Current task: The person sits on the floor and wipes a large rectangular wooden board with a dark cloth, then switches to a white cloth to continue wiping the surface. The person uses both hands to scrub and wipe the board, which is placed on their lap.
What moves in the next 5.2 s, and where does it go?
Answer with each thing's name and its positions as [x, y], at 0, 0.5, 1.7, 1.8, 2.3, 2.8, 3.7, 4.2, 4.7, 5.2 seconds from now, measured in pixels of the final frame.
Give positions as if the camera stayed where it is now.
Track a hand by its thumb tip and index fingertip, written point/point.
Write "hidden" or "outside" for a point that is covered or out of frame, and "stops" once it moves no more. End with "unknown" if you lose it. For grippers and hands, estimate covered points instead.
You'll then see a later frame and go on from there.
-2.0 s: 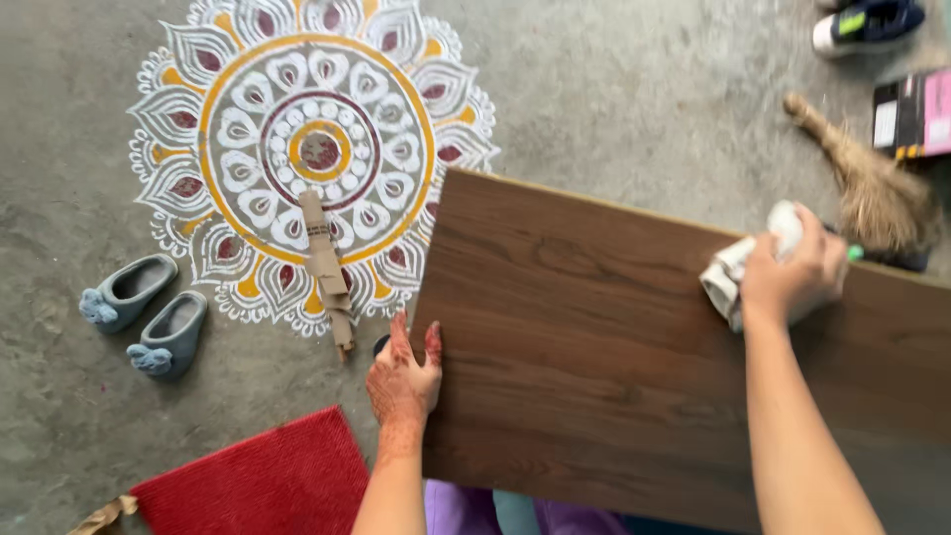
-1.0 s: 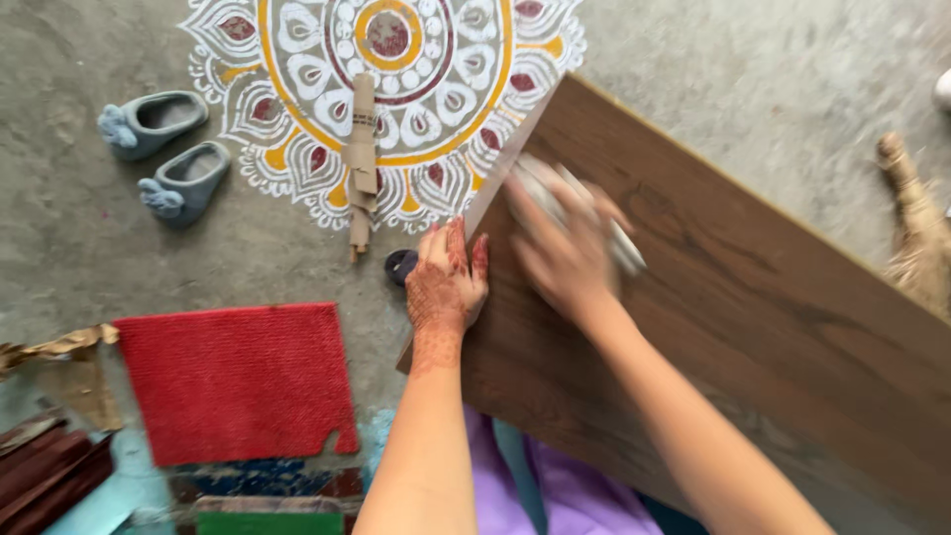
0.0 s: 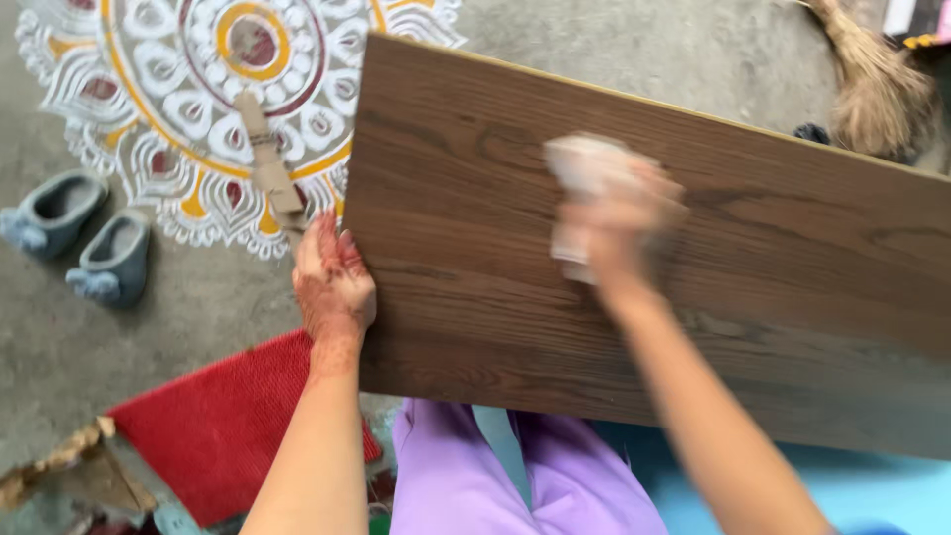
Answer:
white cloth: [591, 196] [457, 196] [479, 423] [501, 418] [461, 396] [366, 481] [523, 382] [366, 207] [404, 161] [391, 168]
left hand: [343, 245]/[321, 212] [351, 235]/[342, 211] [350, 328]/[332, 299] [348, 341]/[330, 315] [365, 399]/[319, 350] [376, 481]/[368, 450] [368, 379]/[327, 357] [314, 397]/[294, 354] [311, 390]/[310, 356] [298, 389]/[312, 353]
right hand: [574, 212]/[603, 187] [420, 214]/[459, 179] [480, 422]/[520, 386] [506, 412]/[540, 375] [472, 381]/[494, 348] [564, 379]/[551, 332] [500, 345]/[504, 316] [332, 194]/[316, 157] [362, 141]/[357, 105] [360, 147]/[340, 99]

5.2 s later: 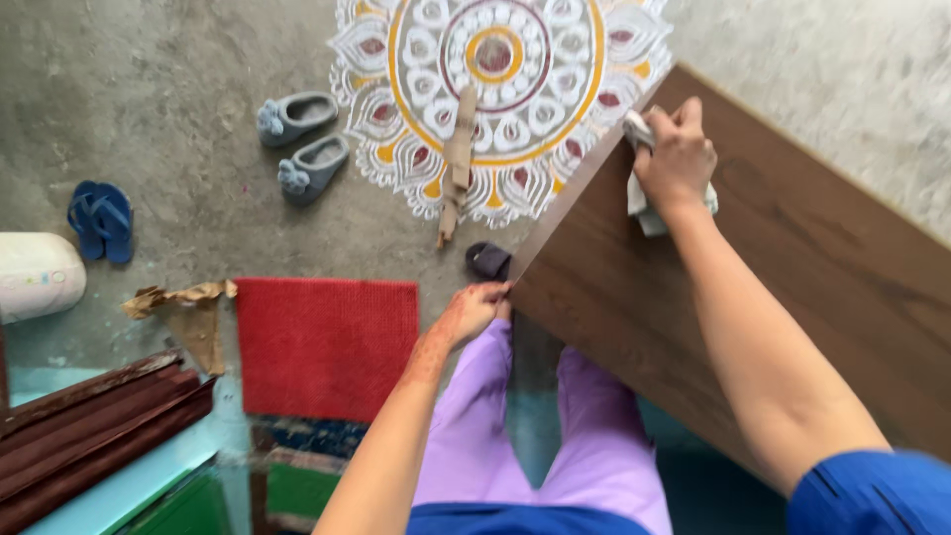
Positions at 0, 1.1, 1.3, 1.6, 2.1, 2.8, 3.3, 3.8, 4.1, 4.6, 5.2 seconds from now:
white cloth: [658, 178] [608, 330] [577, 328] [655, 366] [651, 338] [744, 325] [670, 246] [774, 292] [812, 362] [628, 353] [602, 381]
left hand: [493, 301]/[509, 283] [522, 302]/[504, 298] [519, 286]/[518, 263] [544, 250]/[607, 229] [560, 274]/[616, 237] [551, 281]/[624, 244] [548, 291]/[644, 248] [549, 335]/[610, 264] [566, 286]/[632, 250] [551, 341]/[613, 246] [570, 283]/[622, 253]
right hand: [647, 157]/[653, 123] [613, 318]/[618, 289] [583, 316]/[591, 292] [667, 356]/[687, 347] [674, 323]/[678, 313] [760, 322]/[804, 313] [656, 253]/[679, 228] [731, 287]/[767, 295] [798, 350]/[820, 343] [616, 354]/[633, 333] [609, 394]/[630, 375]

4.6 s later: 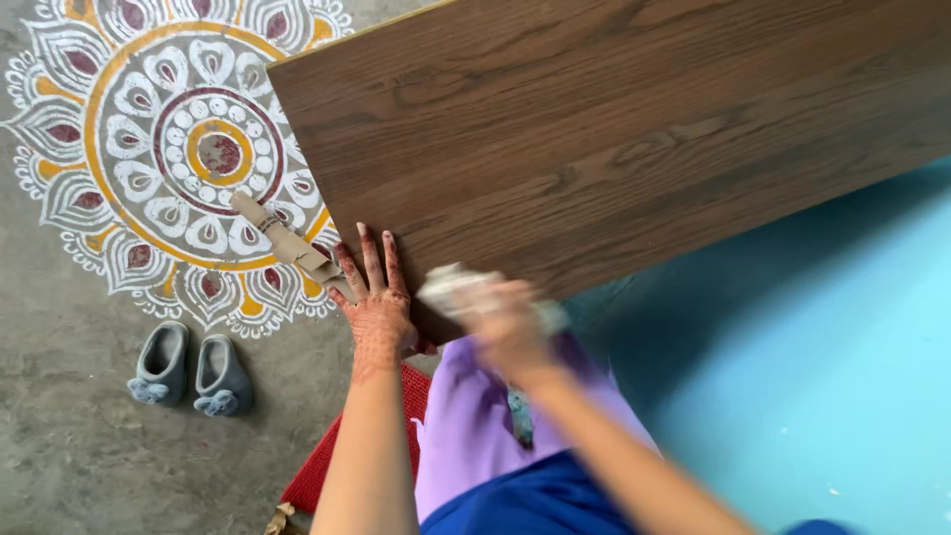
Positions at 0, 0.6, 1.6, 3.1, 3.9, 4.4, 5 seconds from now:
white cloth: [478, 300] [477, 349] [436, 238] [381, 170] [348, 131] [391, 219] [451, 275]
left hand: [432, 352]/[382, 240] [403, 292]/[394, 237] [417, 354]/[385, 253] [384, 345]/[391, 270] [401, 375]/[383, 279] [373, 341]/[381, 258] [373, 325]/[372, 258]
right hand: [473, 311]/[463, 284] [497, 347]/[491, 320] [432, 247]/[404, 221] [367, 177]/[348, 127] [331, 146]/[308, 92] [383, 236]/[353, 200] [447, 293]/[418, 258]

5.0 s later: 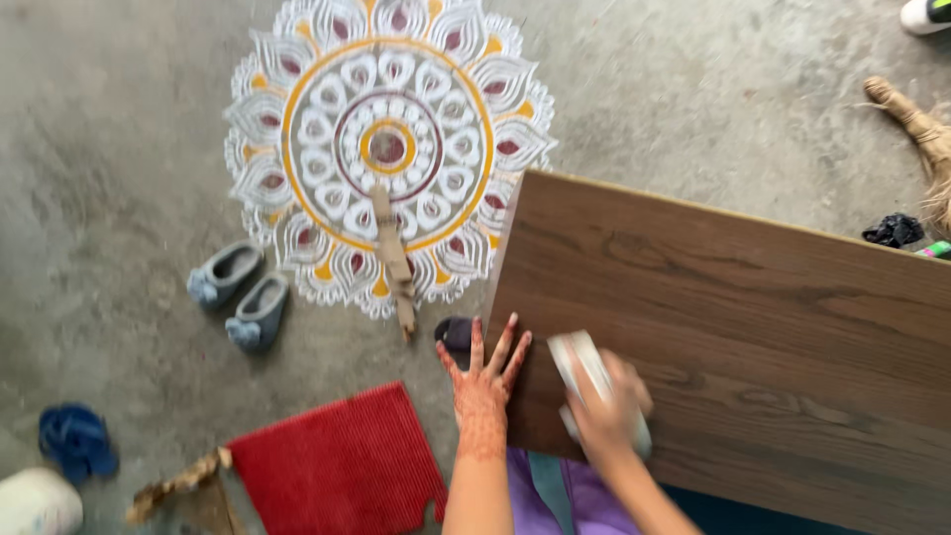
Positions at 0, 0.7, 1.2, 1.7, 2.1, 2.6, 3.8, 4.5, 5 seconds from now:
white cloth: [590, 386] [823, 446] [751, 277] [582, 215] outside [691, 362] [700, 452] outside outside
left hand: [492, 376]/[528, 327] [481, 379]/[521, 330] [482, 387]/[528, 321] [503, 380]/[541, 327] [509, 375]/[539, 330] [508, 442]/[523, 339] [516, 369]/[540, 328] [517, 430]/[528, 345] outside
right hand: [573, 395]/[575, 358] [751, 389]/[775, 371] [753, 281]/[762, 270] [567, 198]/[593, 176] outside [674, 374]/[679, 352] [678, 446]/[696, 440] outside outside

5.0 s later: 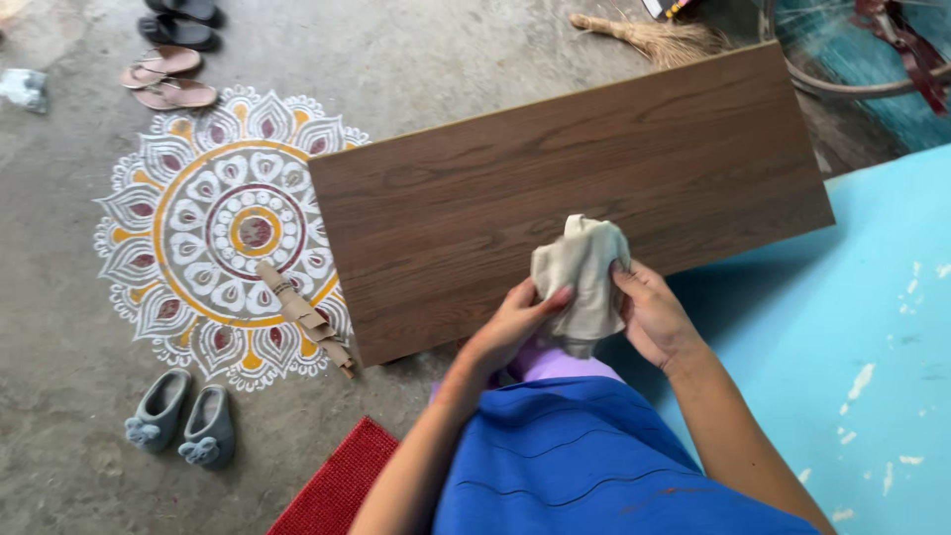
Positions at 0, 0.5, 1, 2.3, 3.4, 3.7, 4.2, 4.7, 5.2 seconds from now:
white cloth: [581, 282] [618, 264] [708, 199] [892, 217] [690, 216] [697, 231] [721, 101] [555, 160] [385, 159]
left hand: [572, 291]/[569, 280] [541, 242]/[586, 247] [616, 209]/[623, 204] outside [532, 225]/[470, 199] [511, 225]/[445, 205] [416, 288]/[409, 288] [448, 264]/[424, 237] [325, 340]/[349, 316]
right hand: [619, 263]/[595, 256] [664, 219]/[637, 212] [793, 122]/[769, 128] [748, 201]/[714, 203] [691, 192]/[673, 180] [701, 208]/[686, 200] [729, 99]/[713, 75] [564, 191]/[556, 133] [377, 196]/[351, 165]

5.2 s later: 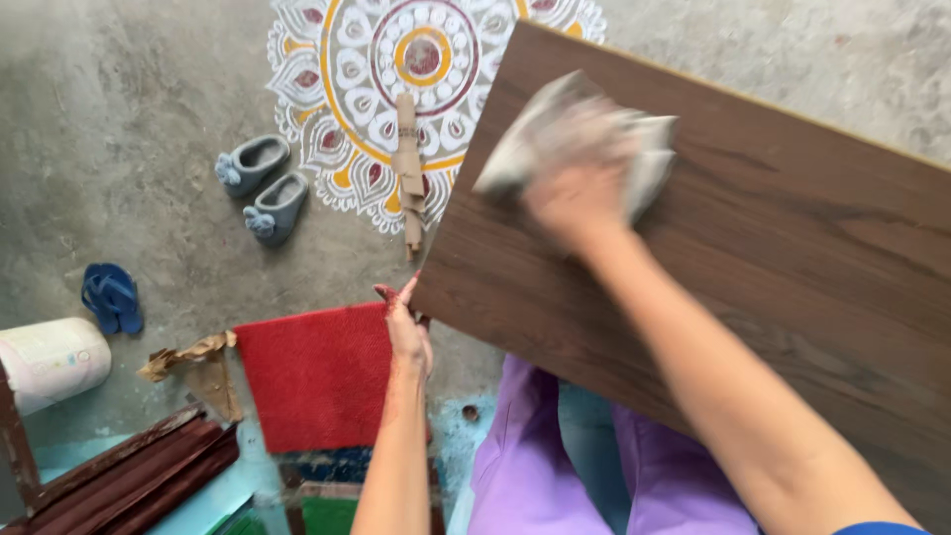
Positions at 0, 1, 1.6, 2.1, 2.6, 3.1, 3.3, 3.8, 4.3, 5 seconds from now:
white cloth: [576, 153] [493, 289] [693, 373] [576, 303] [521, 186] [593, 307] [597, 308] [571, 289] [571, 292] [429, 276]
left hand: [378, 291]/[420, 271] [424, 280]/[428, 273] [442, 280]/[426, 242] [456, 294]/[451, 207] [457, 302]/[432, 196] [448, 285]/[473, 202] [452, 285]/[472, 198] [428, 254]/[453, 172] [451, 261]/[417, 181] [423, 311]/[405, 290]
right hand: [533, 189]/[532, 133] [489, 319]/[464, 275] [660, 378]/[688, 322] [529, 324]/[539, 274] [472, 208]/[481, 158] [556, 320]/[561, 271] [556, 316]/[561, 268] [540, 298]/[545, 250] [564, 306]/[569, 252] [365, 333]/[350, 296]

